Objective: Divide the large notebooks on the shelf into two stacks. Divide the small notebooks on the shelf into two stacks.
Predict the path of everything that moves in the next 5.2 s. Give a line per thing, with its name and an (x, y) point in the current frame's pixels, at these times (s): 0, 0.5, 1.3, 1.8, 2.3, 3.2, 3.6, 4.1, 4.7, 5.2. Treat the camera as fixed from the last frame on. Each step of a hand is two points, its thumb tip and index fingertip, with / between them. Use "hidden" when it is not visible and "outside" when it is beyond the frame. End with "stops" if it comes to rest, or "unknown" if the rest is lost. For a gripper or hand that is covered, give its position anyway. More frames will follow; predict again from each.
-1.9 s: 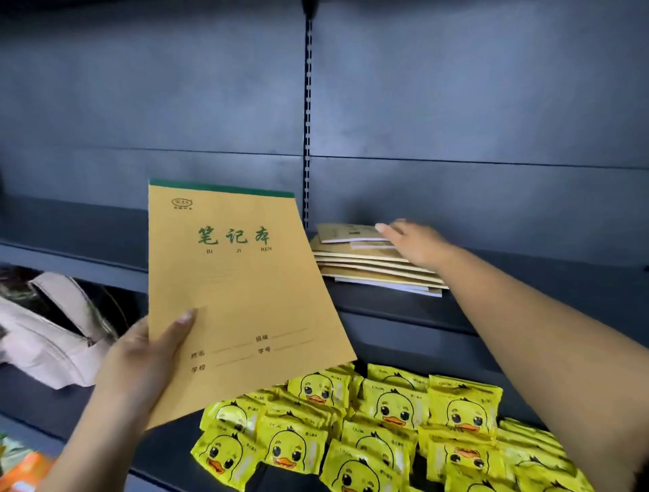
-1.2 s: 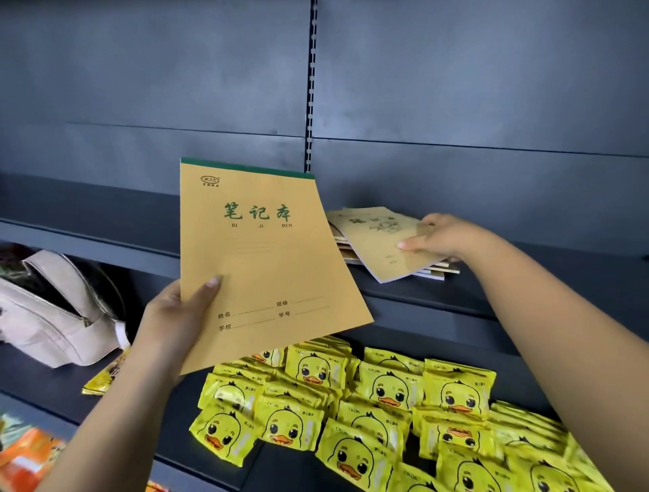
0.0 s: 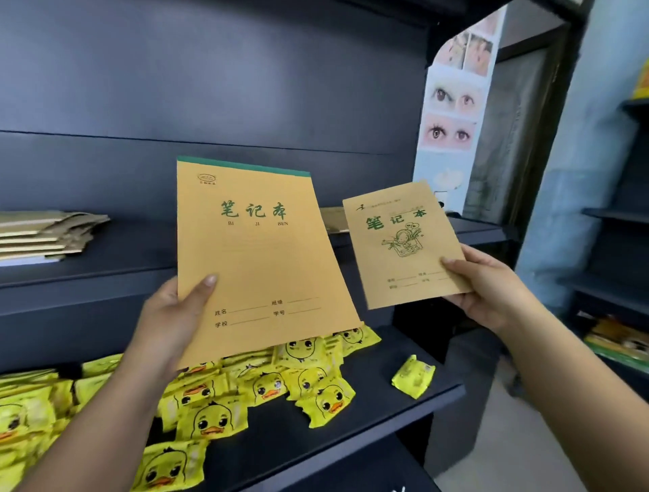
large tan notebook with green binding: (259, 256) (347, 235) (341, 217) (324, 217) stops
small tan notebook with cartoon cover: (406, 243) (478, 244) (417, 193) (395, 195) (419, 185) (414, 205) (419, 204) (419, 204) hidden hidden
left hand: (212, 269)/(212, 268) (331, 236)/(317, 226) (330, 204)/(316, 203) (314, 211)/(298, 213) (455, 224)/(430, 218) (467, 232)/(443, 223) (436, 227)/(428, 226) (351, 268)/(307, 273) outside outside
right hand: (439, 259)/(431, 242) (500, 253)/(497, 240) (434, 196)/(431, 188) (410, 198)/(407, 191) (438, 191)/(430, 185) (427, 211)/(428, 213) (430, 203)/(431, 194) (345, 256)/(334, 256) (119, 321)/(151, 325) (4, 218)/(46, 240)

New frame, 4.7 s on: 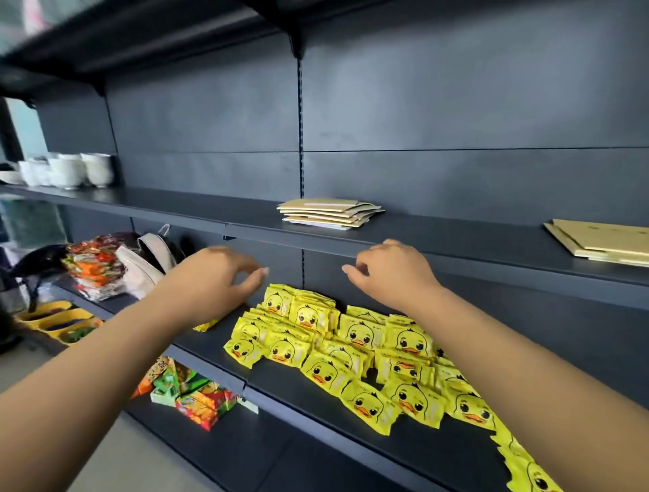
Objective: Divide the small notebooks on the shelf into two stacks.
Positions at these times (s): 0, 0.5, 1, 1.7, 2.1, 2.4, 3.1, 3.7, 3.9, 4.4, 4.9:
large tan notebook with green binding: (316, 206) (316, 206) (316, 206) (316, 206) (316, 206) (313, 207) (285, 219) (276, 234) (263, 231) (269, 269) (346, 284)
small tan notebook with cartoon cover: (333, 203) (333, 203) (326, 200) (342, 208) (334, 205) (333, 207) (323, 224) (326, 231) (328, 233) (321, 270) (425, 300)
left hand: (274, 268)/(266, 269) (275, 209)/(271, 215) (270, 212)/(280, 224) (263, 213)/(279, 225) (281, 189)/(275, 198) (288, 198)/(285, 191) (253, 217)/(257, 219) (238, 230)/(245, 226) (219, 231)/(234, 234) (234, 265)/(235, 262) (294, 280)/(296, 282)
right hand: (340, 258)/(358, 271) (322, 197)/(334, 211) (314, 199)/(332, 198) (344, 209)/(347, 211) (334, 202)/(341, 214) (335, 208)/(341, 211) (322, 219)/(320, 219) (324, 229)/(318, 227) (323, 236)/(319, 230) (319, 277)/(311, 269) (436, 328)/(423, 317)

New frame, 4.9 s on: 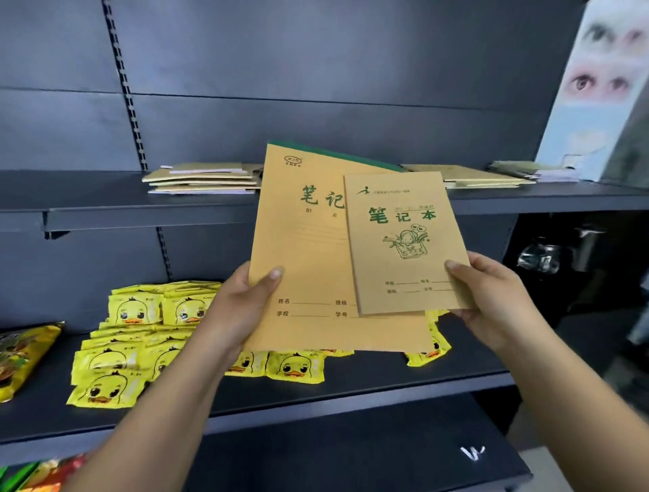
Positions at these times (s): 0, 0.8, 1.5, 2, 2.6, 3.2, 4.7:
large tan notebook with green binding: (330, 249) (466, 170) (457, 157) (438, 179) (432, 174) stops
small tan notebook with cartoon cover: (406, 242) (524, 155) (536, 127) (529, 144) (549, 160) (551, 161) hidden
left hand: (278, 260)/(281, 262) (448, 167)/(449, 163) (456, 144)/(450, 146) (437, 167)/(420, 176) (529, 177)/(502, 170) (509, 181)/(500, 169) (327, 225)/(268, 243)
right hand: (445, 260)/(435, 255) (552, 164)/(547, 158) (553, 134)/(545, 130) (543, 146)/(534, 142) (564, 161)/(562, 155) (558, 166)/(565, 158) (345, 201)/(342, 213)

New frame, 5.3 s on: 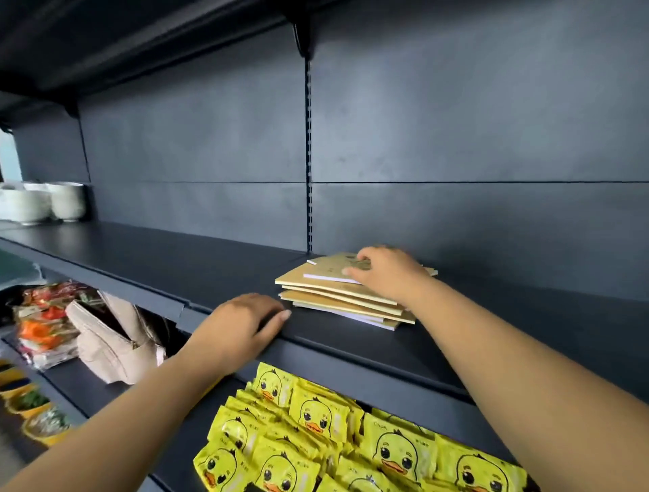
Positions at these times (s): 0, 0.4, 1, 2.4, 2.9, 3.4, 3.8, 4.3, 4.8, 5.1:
small tan notebook with cartoon cover: (340, 267) (336, 276) (239, 348) (282, 251) (299, 262) (458, 357) outside hidden hidden outside
small tan notebook with cartoon cover: (319, 260) (319, 260) (319, 260) (386, 273) (410, 281) outside hidden hidden hidden hidden
left hand: (288, 311)/(289, 310) (266, 302)/(277, 315) (212, 325)/(258, 377) (264, 260)/(264, 244) (274, 271)/(277, 257) (394, 375)/(404, 346) unknown
right hand: (342, 266)/(355, 257) (338, 290)/(346, 272) (240, 396)/(283, 387) (394, 269)/(421, 280) (446, 314)/(444, 296) outside unknown

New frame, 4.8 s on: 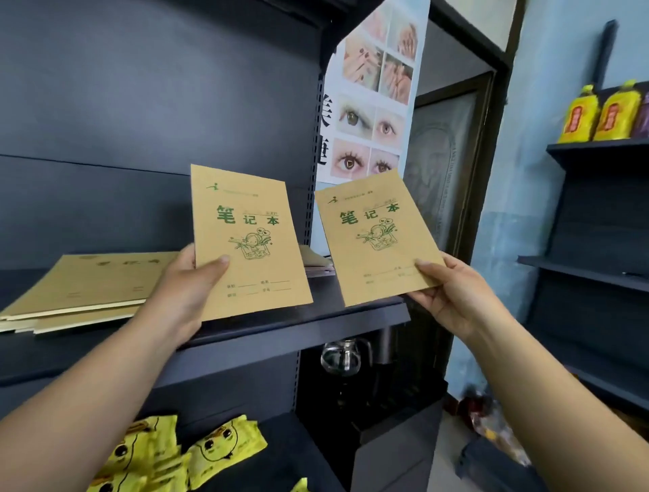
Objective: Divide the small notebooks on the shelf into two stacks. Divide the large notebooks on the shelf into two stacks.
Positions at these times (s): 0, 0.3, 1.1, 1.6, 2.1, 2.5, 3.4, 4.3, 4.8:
small tan notebook with cartoon cover: (248, 243) (223, 230) (212, 240) (257, 239) (285, 254) (267, 249) stops
small tan notebook with cartoon cover: (377, 238) (342, 222) (299, 252) (314, 250) hidden hidden hidden hidden hidden
left hand: (229, 253)/(228, 237) (218, 236)/(222, 225) (218, 246)/(225, 235) (261, 240)/(254, 234) (274, 235)/(268, 252) (273, 253)/(240, 257) unknown
right hand: (414, 262)/(407, 251) (364, 242)/(364, 233) (314, 252)/(320, 252) (315, 250)/(312, 255) (311, 257)/(310, 261) (294, 253)/(288, 243) unknown

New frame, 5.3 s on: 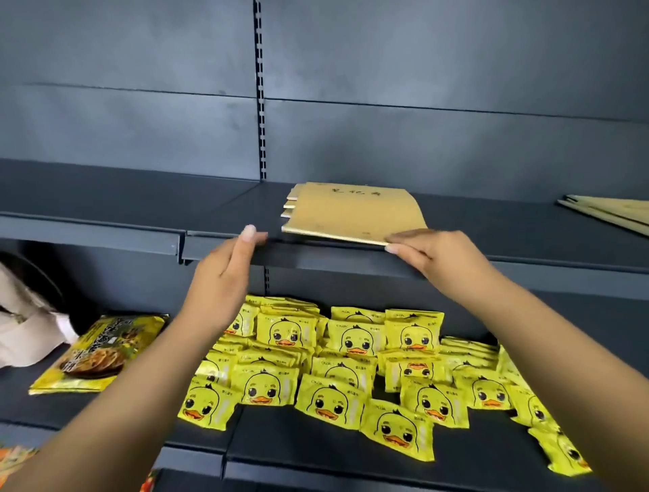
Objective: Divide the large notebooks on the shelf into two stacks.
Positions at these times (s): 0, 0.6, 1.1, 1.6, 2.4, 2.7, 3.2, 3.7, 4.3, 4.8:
large tan notebook with green binding: (355, 211) (318, 263) (238, 228) (240, 224) (278, 236) (281, 250) (334, 284) (467, 278) (590, 204) (568, 204)
small tan notebook with cartoon cover: hidden (357, 205) (344, 193) (360, 194) (426, 249) (438, 266) (488, 304) outside outside outside
left hand: (250, 222)/(271, 230) (279, 287)/(282, 274) (196, 234)/(195, 218) (192, 232)/(193, 218) (238, 256)/(239, 246) (239, 268)/(240, 259) (300, 307)/(297, 295) (542, 323)/(548, 310) outside outside
right hand: (385, 244)/(377, 235) (411, 324)/(399, 289) (367, 188)/(370, 195) (377, 206)/(391, 219) (475, 269)/(478, 265) (467, 297)/(473, 297) (517, 340)/(508, 338) outside outside outside

